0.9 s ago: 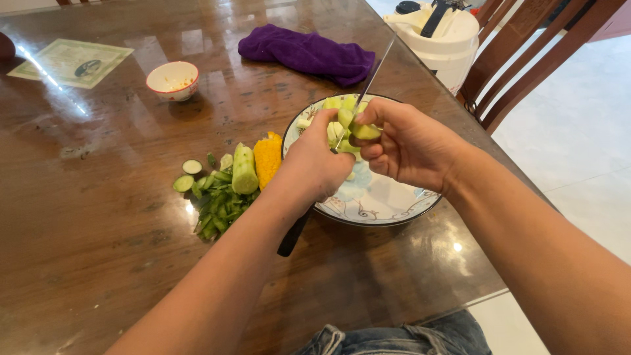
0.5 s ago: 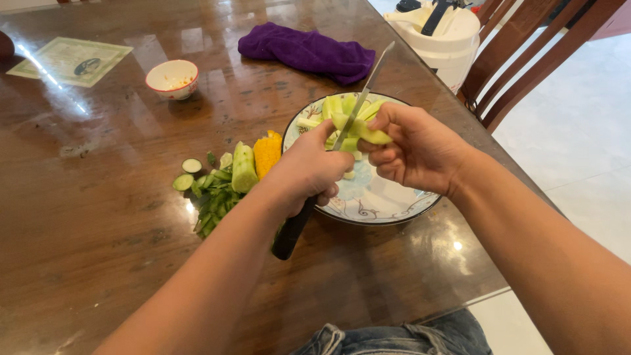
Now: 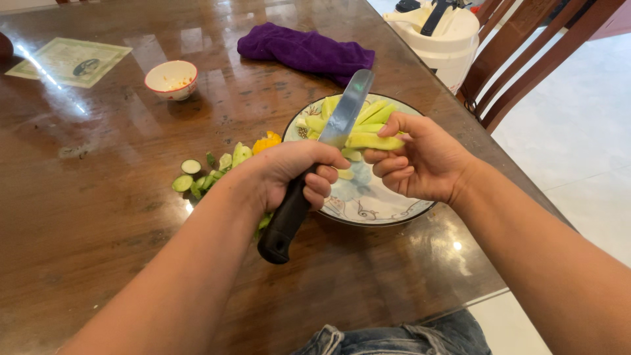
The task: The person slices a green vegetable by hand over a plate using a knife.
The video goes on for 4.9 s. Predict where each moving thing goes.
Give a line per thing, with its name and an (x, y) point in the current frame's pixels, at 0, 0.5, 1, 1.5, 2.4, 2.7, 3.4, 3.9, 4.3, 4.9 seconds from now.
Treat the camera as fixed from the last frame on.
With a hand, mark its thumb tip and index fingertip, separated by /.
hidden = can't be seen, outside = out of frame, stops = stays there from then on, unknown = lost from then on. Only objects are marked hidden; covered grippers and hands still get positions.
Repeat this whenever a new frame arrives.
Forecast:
black-handled knife: (320, 161) (314, 164) (315, 153) (377, 140) (379, 136) (377, 136) (369, 125) (346, 141) (332, 141) (333, 144)
peeled green vegetable piece: (375, 142) (381, 131) (386, 119) (383, 105) (386, 104) (384, 105) (379, 100) (371, 107) (353, 107) (356, 123)
left hand: (346, 162)/(329, 160) (336, 156)/(320, 163) (338, 135)/(329, 153) (401, 104)/(381, 103) (402, 114)/(374, 100) (401, 108)/(370, 103) (391, 100)/(366, 99) (375, 156)/(358, 102) (349, 150)/(323, 93) (350, 157)/(325, 90)
right hand: (381, 130)/(383, 140) (386, 116)/(369, 135) (385, 105)/(380, 121) (393, 89)/(385, 102) (397, 97)/(390, 103) (395, 106)/(390, 108) (389, 108)/(384, 107) (382, 107)/(377, 108) (359, 85)/(346, 117) (345, 110)/(348, 123)

